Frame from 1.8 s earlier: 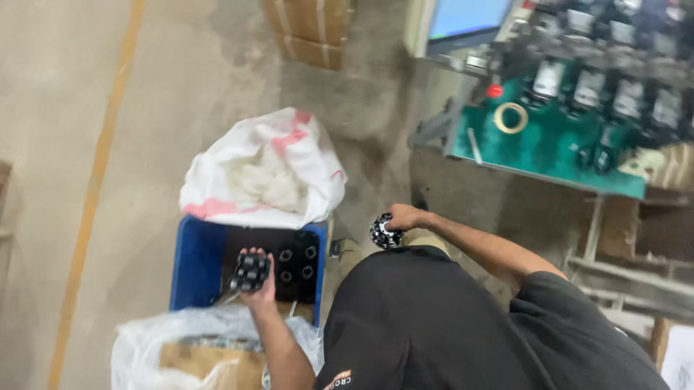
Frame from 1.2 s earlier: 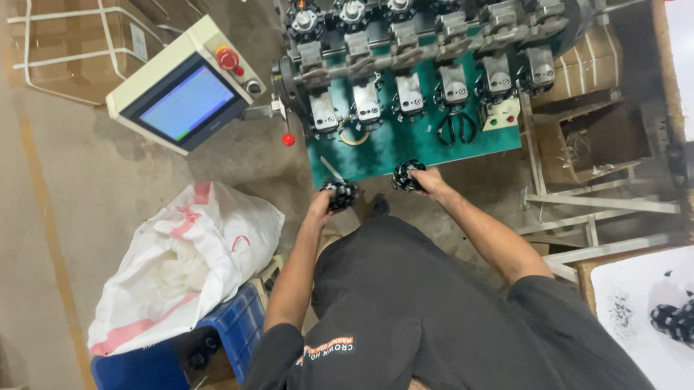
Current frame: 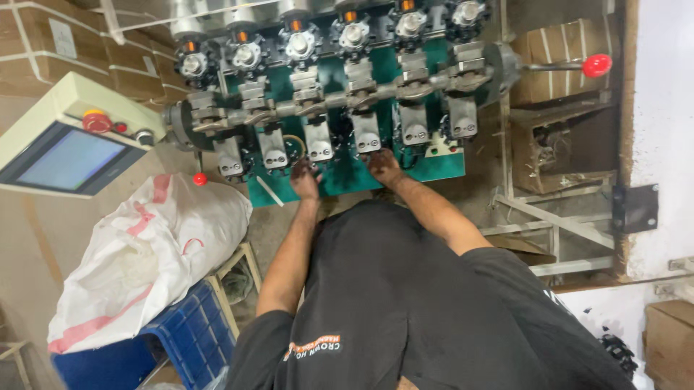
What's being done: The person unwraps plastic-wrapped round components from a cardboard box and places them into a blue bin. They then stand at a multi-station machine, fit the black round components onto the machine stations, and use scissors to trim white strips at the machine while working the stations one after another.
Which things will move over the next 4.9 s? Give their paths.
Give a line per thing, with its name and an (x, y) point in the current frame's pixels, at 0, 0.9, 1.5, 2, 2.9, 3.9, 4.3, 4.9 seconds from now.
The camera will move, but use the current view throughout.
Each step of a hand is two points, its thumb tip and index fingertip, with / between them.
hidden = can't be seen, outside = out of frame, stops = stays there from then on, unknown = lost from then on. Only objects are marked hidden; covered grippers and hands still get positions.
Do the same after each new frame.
roll of masking tape: (291, 148) (291, 148) (291, 148) (280, 191) (318, 221) (316, 212) (316, 226) (335, 234)
left hand: (302, 152)/(304, 146) (300, 200)/(304, 196) (273, 200)/(281, 202) (269, 186)/(269, 173) (303, 188)/(302, 183) (319, 206)/(316, 206) (296, 164)/(287, 159) (332, 197)/(325, 190)
right hand: (360, 162)/(362, 159) (494, 213)/(497, 214) (321, 188)/(319, 181) (275, 201)/(277, 194) (308, 197)/(313, 198) (312, 206)/(307, 197) (308, 199)/(307, 199) (326, 212)/(324, 214)

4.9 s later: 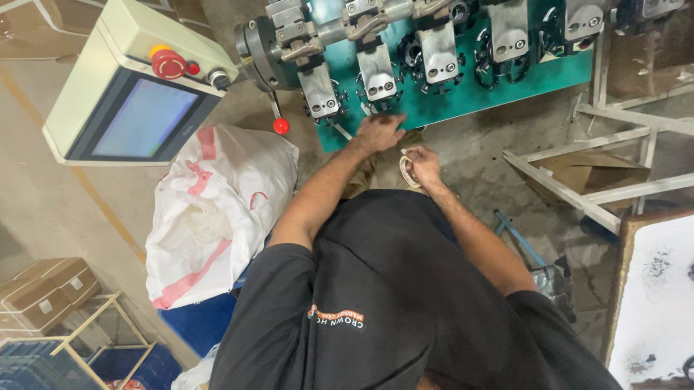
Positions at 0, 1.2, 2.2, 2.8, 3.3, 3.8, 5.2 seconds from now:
roll of masking tape: (410, 170) (390, 168) (379, 157) (382, 168) (377, 168) (390, 178) (371, 175)
left hand: (413, 126)/(400, 119) (360, 101)/(358, 94) (389, 144)/(382, 146) (343, 92)/(334, 82) (363, 123)/(358, 126) (356, 111)/(345, 104) (344, 118)/(338, 107)
right hand: (403, 146)/(400, 148) (383, 143)/(378, 141) (378, 145)/(366, 134) (375, 139)/(372, 139) (363, 145)/(363, 142) (397, 144)/(393, 147) (359, 148)/(361, 147)

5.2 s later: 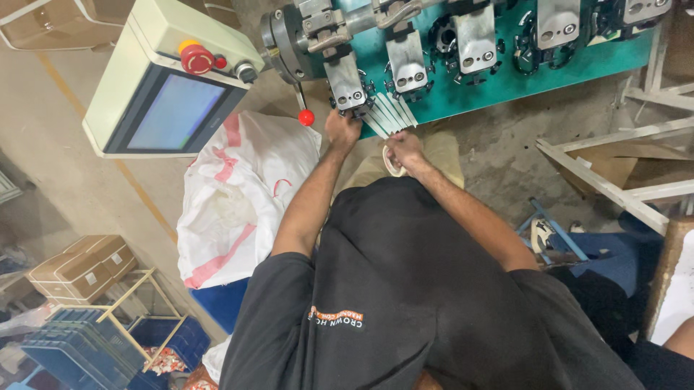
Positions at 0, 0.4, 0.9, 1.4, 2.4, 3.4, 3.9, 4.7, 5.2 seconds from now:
roll of masking tape: (394, 161) (405, 158) (387, 66) (378, 57) stops
short lever with red knob: (306, 117) (306, 117) (306, 117) (280, 91) (286, 102) (310, 110) (301, 105) stops
left hand: (367, 103)/(360, 91) (360, 92)/(349, 77) (307, 108)/(309, 107) (262, 56)/(270, 59) (269, 75)/(274, 83) (282, 89)/(290, 82) (276, 90)/(279, 76) outside unknown
right hand: (382, 134)/(384, 133) (393, 131)/(393, 128) (385, 133)/(374, 104) outside outside outside (612, 32)/outside (601, 22)/outside (601, 21)/(627, 0)

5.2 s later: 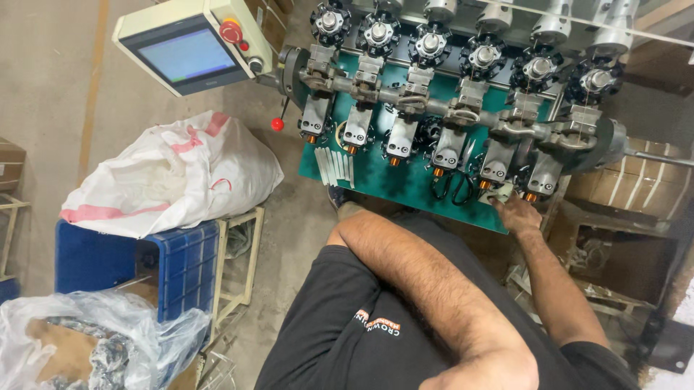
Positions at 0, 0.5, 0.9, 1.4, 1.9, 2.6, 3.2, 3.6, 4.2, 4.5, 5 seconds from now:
black-handled scissors: (453, 182) (453, 182) (493, 201) (577, 240) (624, 145) (618, 146) (577, 132) (557, 135) (560, 127) (511, 105) (520, 126)
right hand: (490, 199)/(510, 197) (451, 185)/(462, 191) (443, 189)/(441, 195) (559, 262)/(565, 246) (622, 167)/(648, 159) (624, 165)/(632, 156) (581, 153)/(593, 138) (557, 149)/(567, 144) (562, 146)/(568, 135) (513, 123)/(525, 112) (525, 142)/(533, 132)

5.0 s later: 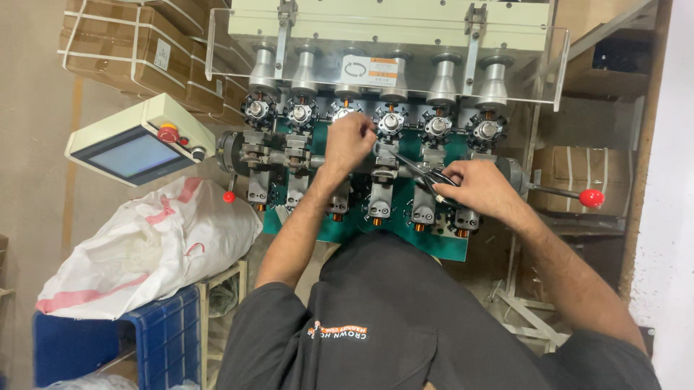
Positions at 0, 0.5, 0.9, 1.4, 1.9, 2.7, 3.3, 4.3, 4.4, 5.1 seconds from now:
black-handled scissors: (430, 177) (393, 164) (366, 160) (385, 171) (325, 154) (335, 164) (280, 161) (406, 273) (418, 264) (412, 219)
left hand: (371, 130)/(372, 125) (344, 129)/(336, 125) (344, 111)/(345, 108) (331, 143)/(336, 134) (304, 122)/(303, 121) (279, 130)/(281, 124) (262, 99)/(265, 96) (236, 152)/(238, 146) (241, 169)/(243, 163) (243, 186)/(251, 182)
right hand: (437, 189)/(446, 177) (400, 178)/(411, 162) (375, 173)/(387, 164) (396, 182)/(407, 172) (330, 165)/(346, 155) (343, 175)/(355, 166) (286, 172)/(302, 163) (408, 282)/(411, 273) (416, 273)/(424, 268) (325, 254)/(320, 245)

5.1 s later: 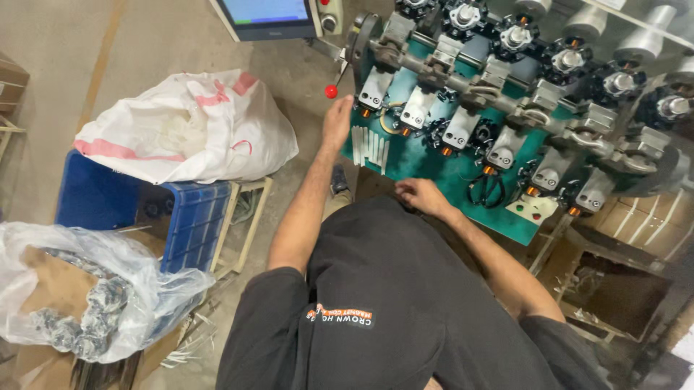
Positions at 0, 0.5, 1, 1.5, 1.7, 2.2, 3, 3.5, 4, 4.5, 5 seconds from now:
black stator with copper winding: (369, 106) (367, 117) (361, 136) (382, 152) (388, 152) (389, 151) (341, 149) (351, 164) (335, 161) (336, 148) (367, 145)
white tape strip: (385, 157) (385, 157) (385, 157) (385, 157) (385, 157) (385, 157) (385, 157) (385, 157) (384, 158) (356, 154) (381, 145)
left hand: (355, 84)/(358, 84) (371, 90)/(375, 91) (367, 124)/(372, 126) (376, 129)/(393, 144) (383, 128)/(398, 143) (384, 125)/(402, 141) (347, 146)/(348, 145) (353, 177)/(354, 150) (344, 166)/(338, 154) (344, 161)/(339, 137) (379, 157)/(379, 128)
right hand: (400, 189)/(395, 179) (385, 107)/(364, 121) (396, 157)/(392, 162) (402, 158)/(400, 151) (413, 149)/(409, 142) (418, 160)/(411, 151) (384, 169)/(381, 176) (382, 153)/(383, 161) (380, 163)/(377, 168) (367, 162)/(374, 171) (394, 159)/(399, 139)

